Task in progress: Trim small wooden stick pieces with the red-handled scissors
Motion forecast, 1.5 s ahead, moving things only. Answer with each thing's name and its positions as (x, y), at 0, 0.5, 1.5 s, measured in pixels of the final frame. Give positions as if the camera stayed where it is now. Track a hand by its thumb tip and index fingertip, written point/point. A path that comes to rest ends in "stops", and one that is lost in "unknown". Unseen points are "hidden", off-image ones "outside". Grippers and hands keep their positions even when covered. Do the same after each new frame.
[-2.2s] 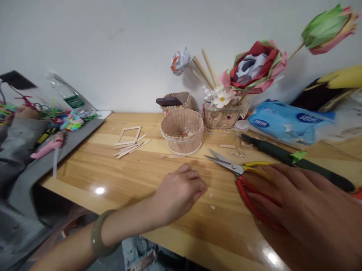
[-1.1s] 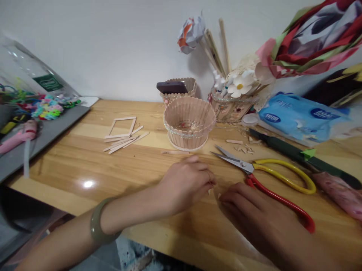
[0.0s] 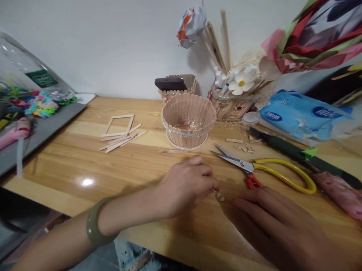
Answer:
right hand: (245, 215)/(230, 204) (227, 203)/(225, 204) (227, 200)/(227, 204)

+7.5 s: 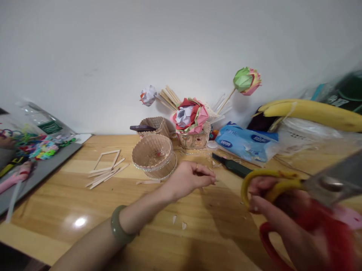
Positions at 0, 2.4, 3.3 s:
red and yellow handled scissors: (317, 196) (300, 190) (275, 186)
left hand: (215, 179)/(217, 180) (211, 165)/(217, 166) (224, 181)/(228, 178)
right hand: (253, 191)/(258, 192) (248, 187)/(255, 191) (236, 188)/(241, 183)

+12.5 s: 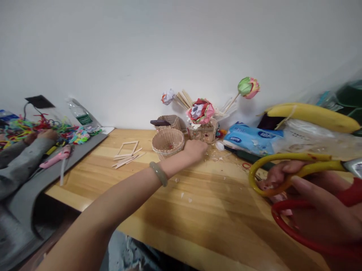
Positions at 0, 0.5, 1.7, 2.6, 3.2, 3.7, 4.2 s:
red and yellow handled scissors: (331, 184) (297, 168) (278, 165) (280, 165) (281, 165) (279, 165) (298, 166)
short flat wooden stick piece: (211, 157) (221, 159) hidden (241, 165) (241, 163) (212, 194) (222, 161)
left hand: (207, 155)/(204, 149) (214, 161)/(217, 163) (226, 159)/(235, 136) (243, 166)/(241, 167) (238, 162)/(241, 158) (211, 184)/(216, 186) (225, 170)/(224, 172)
right hand: (280, 175)/(287, 173) (252, 169)/(265, 167) (243, 167)/(257, 169) unknown

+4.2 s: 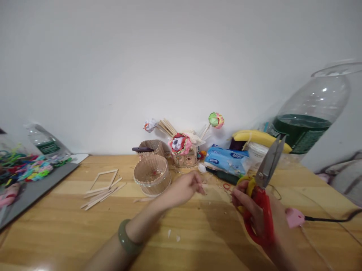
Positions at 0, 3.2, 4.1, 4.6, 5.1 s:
red and yellow handled scissors: (260, 187) hidden (229, 206) stops
left hand: (207, 195)/(207, 197) (213, 182)/(201, 184) (214, 186)/(203, 185) stops

